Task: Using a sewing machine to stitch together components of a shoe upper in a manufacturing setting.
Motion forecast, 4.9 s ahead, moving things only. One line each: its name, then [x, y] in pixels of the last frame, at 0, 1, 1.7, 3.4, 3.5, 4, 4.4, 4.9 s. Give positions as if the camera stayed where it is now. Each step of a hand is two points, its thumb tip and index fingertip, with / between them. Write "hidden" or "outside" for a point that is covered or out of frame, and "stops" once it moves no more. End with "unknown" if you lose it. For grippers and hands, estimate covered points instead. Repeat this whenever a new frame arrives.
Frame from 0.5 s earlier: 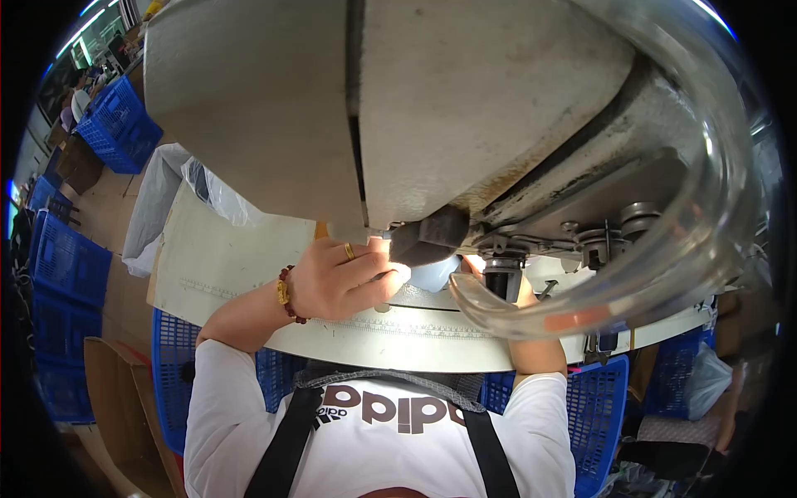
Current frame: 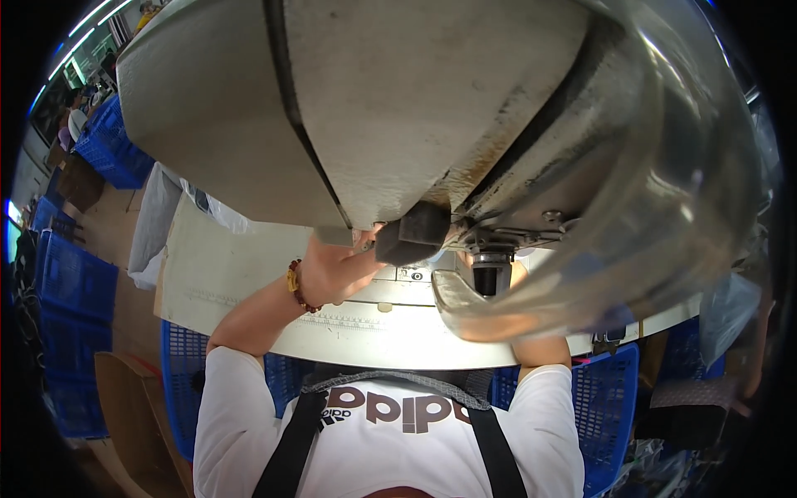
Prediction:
black and gray shoe upper: [427, 260] [422, 239] [354, 251] [341, 276] [294, 310] [181, 433] [213, 400] hidden
small metal thread snips: hidden hidden [531, 318] [449, 237] [489, 293] [504, 286] [512, 291] [489, 300]
left hand: [378, 248]/[379, 248] [375, 233]/[374, 236] [348, 225]/[357, 198] [358, 271]/[350, 246] [263, 303]/[246, 274] [134, 399]/[129, 385] [152, 394]/[159, 386] [241, 382]/[242, 364]
right hand: [464, 246]/[457, 231] [489, 258]/[483, 251] [526, 325]/[529, 308] [455, 249]/[455, 232] [478, 298]/[481, 276] [498, 290]/[497, 275] [494, 297]/[492, 280] [598, 322]/[617, 311]

